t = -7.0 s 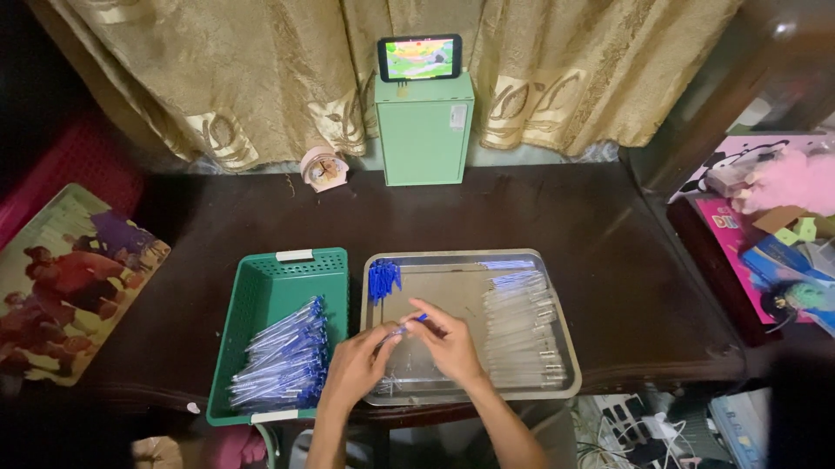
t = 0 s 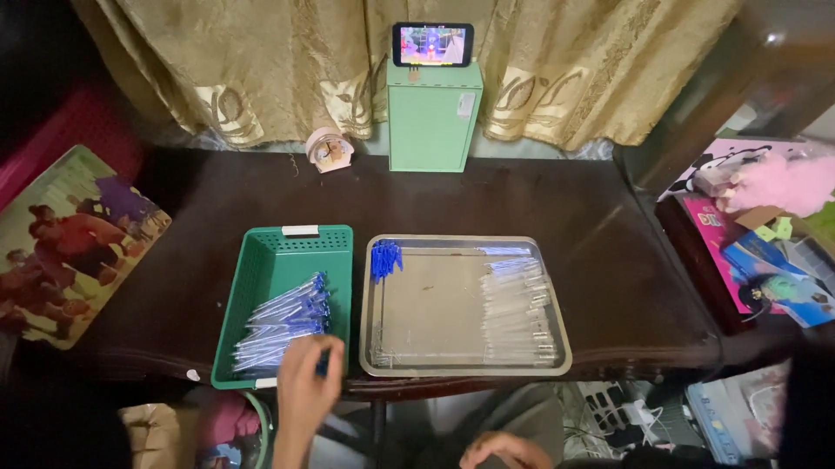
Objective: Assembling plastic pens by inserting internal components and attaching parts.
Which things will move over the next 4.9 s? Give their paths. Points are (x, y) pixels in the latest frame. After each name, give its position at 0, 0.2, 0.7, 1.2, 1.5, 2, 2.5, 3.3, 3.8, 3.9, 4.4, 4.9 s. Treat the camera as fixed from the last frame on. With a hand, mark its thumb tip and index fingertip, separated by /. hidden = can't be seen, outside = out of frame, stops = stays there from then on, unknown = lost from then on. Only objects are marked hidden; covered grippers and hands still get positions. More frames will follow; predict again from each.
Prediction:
left hand: (342, 353)/(344, 351) (335, 316)/(326, 303) (352, 321)/(343, 306) (353, 326)/(343, 307) (353, 327)/(343, 305) (353, 327)/(340, 306) (352, 329)/(343, 311) (518, 314)/(511, 299) (527, 316)/(526, 301) (524, 316)/(525, 303) (521, 319)/(518, 308) (424, 299)/(435, 292)
right hand: outside/(475, 461) (478, 452)/(461, 442) (490, 388)/(487, 398) (508, 410)/(503, 416) (503, 397)/(500, 404) (505, 351)/(501, 355) (490, 282)/(487, 285) (506, 272)/(505, 269) (507, 275)/(504, 271) (506, 276)/(502, 272) (506, 277)/(502, 274) (456, 320)/(450, 308)

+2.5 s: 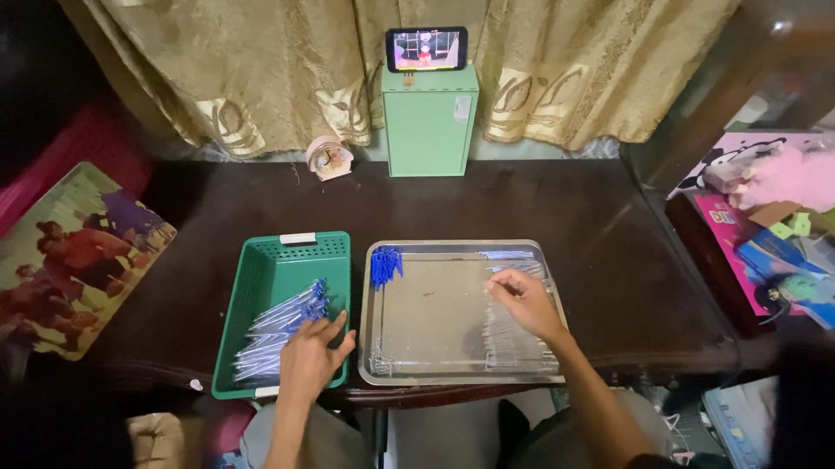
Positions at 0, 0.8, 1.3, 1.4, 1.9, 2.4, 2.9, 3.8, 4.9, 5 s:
clear pen barrel: hidden hidden hidden hidden hidden (425, 299) (406, 296) stops
left hand: (352, 336)/(343, 318) (520, 319)/(514, 303) (530, 321)/(530, 304) (527, 320)/(529, 307) (526, 323)/(523, 312) (423, 305)/(434, 297) (406, 303)/(412, 290) (405, 305)/(411, 293) stops
right hand: (490, 286)/(487, 290) (507, 276)/(505, 273) (508, 279)/(504, 275) (507, 279)/(503, 276) (506, 281)/(502, 278) (457, 326)/(450, 314) (416, 373)/(410, 354) (405, 375)/(403, 360) stops

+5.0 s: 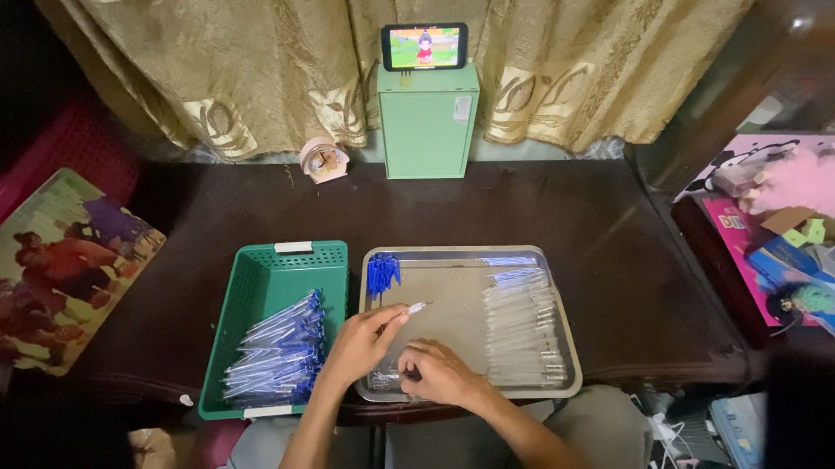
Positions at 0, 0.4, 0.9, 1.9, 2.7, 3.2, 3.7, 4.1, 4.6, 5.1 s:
clear pen barrel: (406, 313) (407, 316) (414, 325) (416, 326) (411, 317) (410, 317) (409, 315) stops
small clear pen tip: hidden (429, 339) (439, 317) hidden hidden hidden hidden hidden hidden hidden
thin ink refill: hidden hidden hidden hidden hidden hidden hidden (495, 254) (485, 279) (473, 293)
left hand: (404, 321)/(408, 310) (407, 324)/(412, 313) (413, 334)/(420, 323) (416, 338)/(423, 324) (409, 329)/(413, 324) (409, 328)/(410, 327) (408, 328)/(410, 325) (407, 327)/(408, 328) (405, 323)/(408, 316) (405, 323)/(410, 308)
right hand: (403, 381)/(406, 377) (430, 344)/(430, 343) (442, 320)/(435, 315) (441, 323)/(428, 300) (513, 252)/(507, 253) (514, 258)/(509, 263) (512, 262)/(510, 264) (502, 261)/(500, 261) (487, 277)/(484, 289) (469, 292)/(464, 302)

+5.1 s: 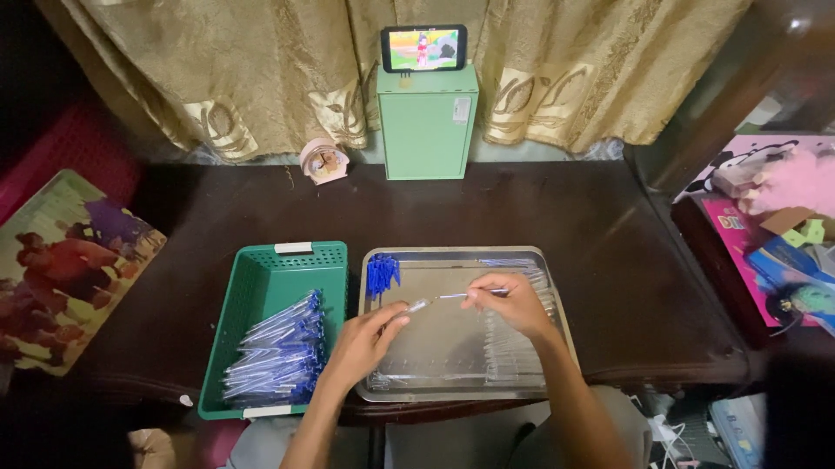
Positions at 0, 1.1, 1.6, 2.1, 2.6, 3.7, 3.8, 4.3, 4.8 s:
clear pen barrel: (407, 310) (407, 313) (404, 311) (386, 294) (379, 290) (385, 292) (387, 292) (407, 311) (411, 314)
thin ink refill: (472, 293) (450, 297) (412, 307) hidden hidden hidden hidden hidden hidden
blue pen cap: hidden hidden hidden hidden hidden (412, 278) (417, 280) (452, 290) (450, 296)
left hand: (404, 324)/(409, 309) (407, 326)/(411, 312) (403, 323)/(407, 312) (384, 306)/(388, 298) (375, 302)/(380, 300) (383, 306)/(386, 301) (384, 307)/(388, 302) (403, 323)/(402, 326) (407, 326)/(413, 318)
right hand: (468, 292)/(463, 302) (458, 302)/(451, 291) (459, 291)/(439, 274) (406, 269)/(407, 259) (398, 267)/(399, 271) (407, 266)/(413, 267) (416, 266)/(420, 264) (454, 283)/(455, 271) (456, 295)/(458, 287)

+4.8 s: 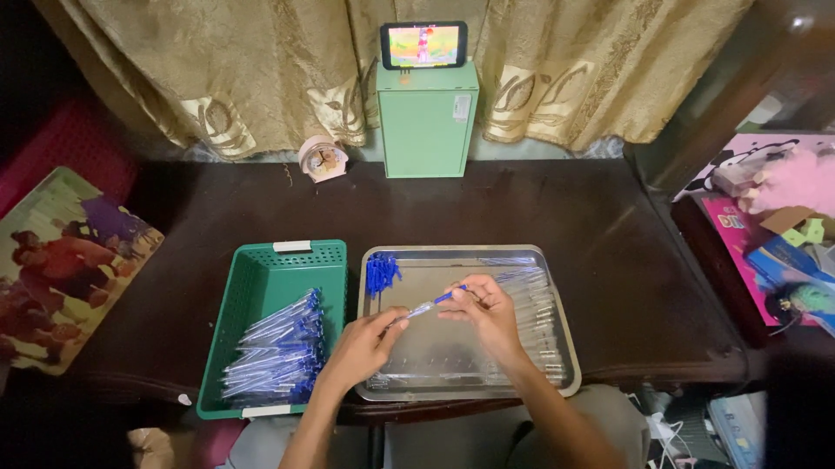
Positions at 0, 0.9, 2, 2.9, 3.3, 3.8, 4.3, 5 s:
clear pen barrel: (410, 314) (411, 316) (321, 312) hidden hidden hidden hidden hidden
blue pen cap: (449, 296) (435, 307) (338, 306) hidden hidden hidden hidden hidden
left hand: (406, 326)/(412, 317) (407, 326)/(415, 314) (315, 330)/(330, 310) (262, 359)/(287, 345) (296, 365)/(307, 328) (509, 351)/(514, 342) (530, 348)/(527, 338) (529, 344)/(523, 349)
right hand: (455, 295)/(458, 287) (440, 307)/(443, 302) (483, 281)/(480, 270) (524, 263)/(519, 262) (525, 263)/(518, 262) (527, 261)/(524, 258) (522, 264)/(520, 259) (519, 266)/(517, 260)

